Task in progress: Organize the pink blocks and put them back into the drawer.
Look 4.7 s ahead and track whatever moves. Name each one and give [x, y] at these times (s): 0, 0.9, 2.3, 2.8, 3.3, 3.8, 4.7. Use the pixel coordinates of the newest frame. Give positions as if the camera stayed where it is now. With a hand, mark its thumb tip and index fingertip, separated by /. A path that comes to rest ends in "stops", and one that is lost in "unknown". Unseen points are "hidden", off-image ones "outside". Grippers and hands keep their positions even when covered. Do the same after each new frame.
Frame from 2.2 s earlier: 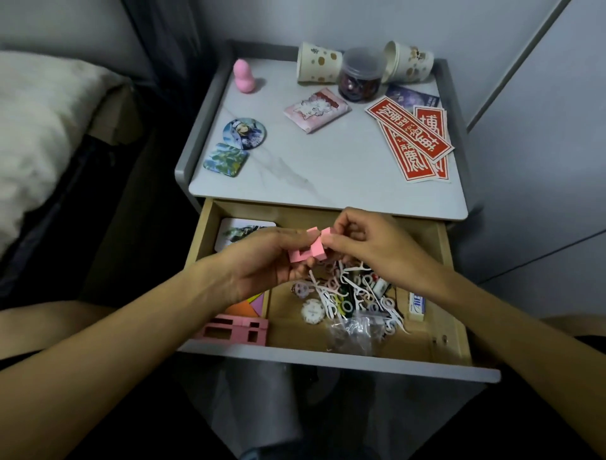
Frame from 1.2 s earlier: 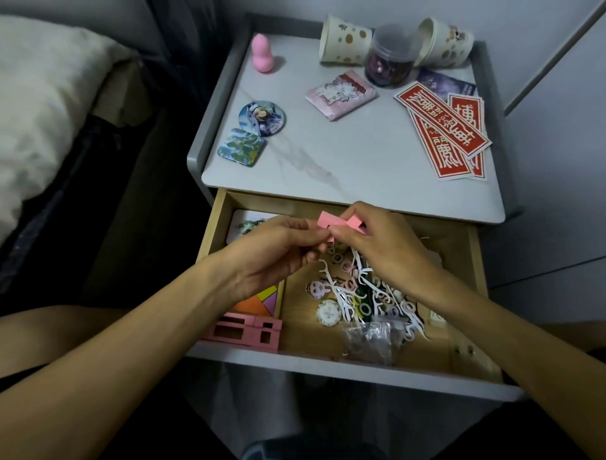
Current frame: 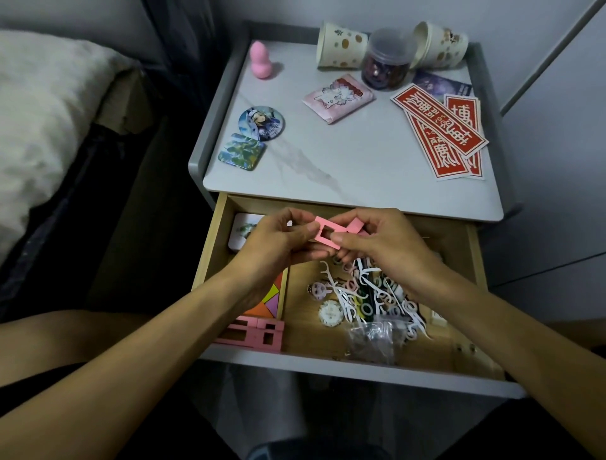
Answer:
small pink block assembly: [335, 232] [332, 234] [331, 239] [327, 238] [321, 233] [316, 237] [249, 271]
left hand: [316, 227]/[320, 225] [319, 228]/[317, 223] [324, 238]/[331, 231] [323, 237]/[328, 230] [314, 233]/[321, 228] [309, 235]/[315, 233] [226, 218]/[215, 234]
right hand: [334, 238]/[329, 224] [331, 240]/[326, 222] [330, 227]/[327, 216] [333, 225]/[327, 212] [320, 254]/[320, 206] [319, 263]/[315, 213] [259, 285]/[255, 249]

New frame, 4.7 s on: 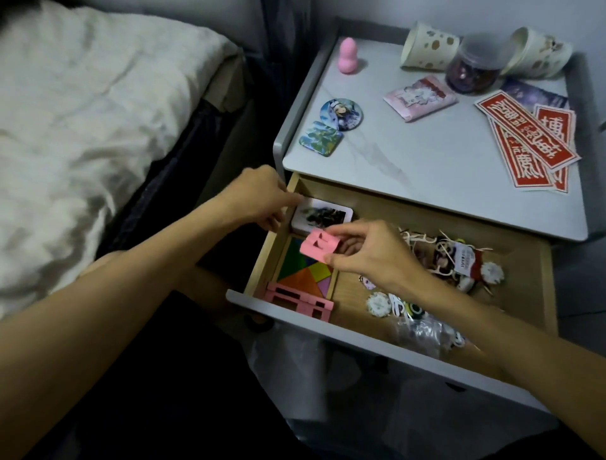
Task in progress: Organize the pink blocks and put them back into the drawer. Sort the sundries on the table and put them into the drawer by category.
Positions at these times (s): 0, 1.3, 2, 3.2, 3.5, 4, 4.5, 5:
small pink block assembly: [319, 246] [275, 294] [275, 299] stops
purple packaged badge: [534, 96] [534, 96] [534, 96] [534, 96] [534, 96] [534, 96] [534, 96] [516, 97]
left hand: [302, 196]/[289, 209] [297, 217]/[282, 216] [300, 214]/[282, 208] [390, 140]/[377, 103] [377, 156]/[369, 128] [380, 156]/[380, 136] [401, 158]/[398, 137] [406, 135]/[407, 119]
right hand: [324, 260]/[324, 228] [283, 299]/[272, 279] [323, 273]/[320, 262] [452, 144]/[464, 115] [433, 150]/[440, 121] [433, 150]/[427, 138] [495, 125]/[513, 105] [516, 96]/[533, 87]

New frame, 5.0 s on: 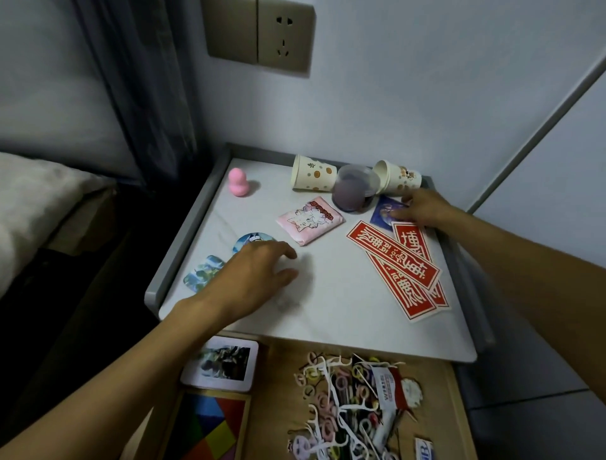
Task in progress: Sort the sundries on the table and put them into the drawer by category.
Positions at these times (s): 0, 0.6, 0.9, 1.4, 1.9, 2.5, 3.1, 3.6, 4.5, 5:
purple packaged badge: [390, 212] [400, 196] [343, 213] [148, 286] [178, 317] [264, 435] [266, 435] outside [98, 395] [108, 395]
square blue-green badge: [204, 274] [204, 274] [204, 274] [210, 271] [232, 264] [290, 394] [282, 403] [257, 416] [191, 363] [191, 363]
red and white packet: [389, 389] [389, 389] [389, 389] [389, 389] [389, 389] [384, 388] [387, 377] [291, 394] [228, 347] [230, 347]
left hand: [296, 269]/[296, 250] [302, 271]/[304, 253] [308, 257]/[287, 242] [130, 273]/[105, 257] [168, 295]/[183, 297] [290, 387]/[280, 404] [284, 393]/[283, 403] [266, 419]/[258, 420] [132, 363]/[134, 355] [142, 360]/[142, 355]
right hand: [389, 215]/[401, 205] [406, 188]/[411, 180] [368, 182]/[360, 174] [206, 278]/[216, 252] [229, 279]/[235, 260] [378, 375]/[382, 380] [385, 395]/[386, 380] [276, 407]/[275, 402] [212, 355]/[221, 346] [221, 338]/[223, 348]

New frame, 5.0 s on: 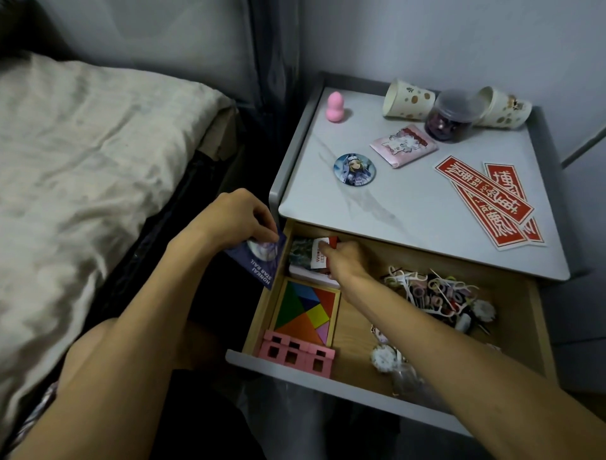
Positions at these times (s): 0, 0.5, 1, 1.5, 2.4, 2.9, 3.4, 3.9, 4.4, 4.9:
purple packaged badge: [259, 253] [264, 256] [265, 256] [272, 258] [321, 283] [306, 310] [304, 313] [310, 310] stops
red and white packet: [324, 252] [341, 263] [330, 259] stops
left hand: [275, 238]/[275, 234] [279, 241]/[279, 237] [281, 242]/[282, 237] [281, 245]/[289, 242] [299, 265]/[289, 267] [297, 246]/[288, 256] [297, 247]/[287, 257] [331, 262]/[318, 249] [383, 340]/[393, 310] [396, 353]/[416, 349]
right hand: [319, 242]/[319, 251] [342, 259]/[348, 262] [327, 253]/[341, 278] [332, 260]/[341, 267] [345, 291]/[336, 290] [325, 308]/[325, 314] [322, 306]/[328, 315] [400, 319]/[387, 289] [492, 305]/[481, 300] [495, 323]/[476, 293]

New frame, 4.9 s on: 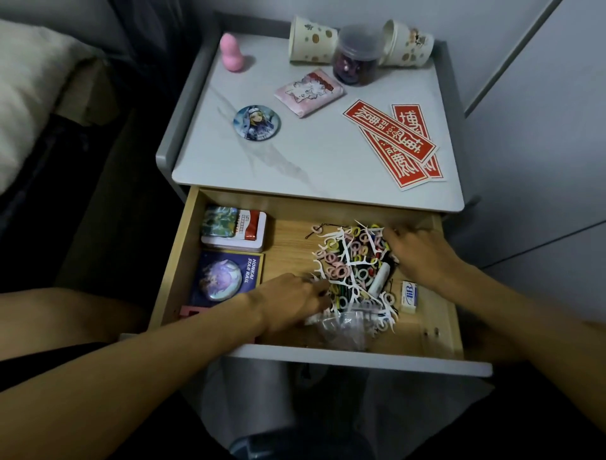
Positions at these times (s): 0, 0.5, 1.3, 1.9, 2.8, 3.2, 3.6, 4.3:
round white frilly badge: [313, 316] [319, 283] [308, 248] [291, 242] [228, 218] [205, 202] [199, 197] [210, 218]
round white frilly badge: [392, 249] [385, 245] [312, 240] [293, 234] [228, 215] [204, 199] [198, 195] [210, 215]
pink cartoon character charm: [305, 286] [305, 286] [305, 286] [305, 286] [298, 287] [267, 286] [195, 318] [193, 323]
left hand: [316, 305]/[336, 297] [319, 294]/[328, 271] [310, 240]/[312, 248] [299, 239]/[304, 240] [237, 232]/[229, 216] [216, 215]/[205, 200] [206, 209]/[195, 195] [208, 228]/[200, 210]
right hand: [410, 261]/[393, 236] [381, 249]/[383, 233] [304, 264]/[301, 220] [285, 255]/[286, 218] [298, 302]/[285, 279] [256, 286]/[253, 278] [196, 315]/[188, 292] [216, 261]/[214, 261]

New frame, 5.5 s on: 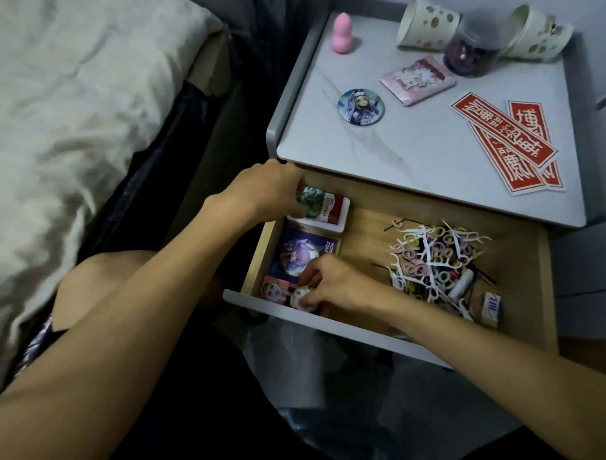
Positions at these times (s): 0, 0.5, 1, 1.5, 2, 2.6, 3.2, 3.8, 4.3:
pile of floss picks and hair ties: [434, 265] [434, 265] [434, 265] [442, 277] [447, 285] [465, 275] [463, 281] [468, 281] [483, 290]
left hand: [305, 210]/[302, 182] [298, 188]/[288, 181] [299, 190]/[290, 179] [330, 198]/[324, 192] [342, 198]/[334, 194] [342, 201]/[333, 195] [346, 200]/[333, 196] [354, 197]/[346, 191] [372, 181]/[367, 180]
right hand: [300, 303]/[296, 283] [313, 280]/[307, 273] [321, 296]/[309, 283] [373, 261]/[378, 227] [405, 254]/[410, 233] [352, 299]/[339, 262] [376, 289]/[377, 272] [388, 271]/[389, 256] [408, 247]/[409, 246]

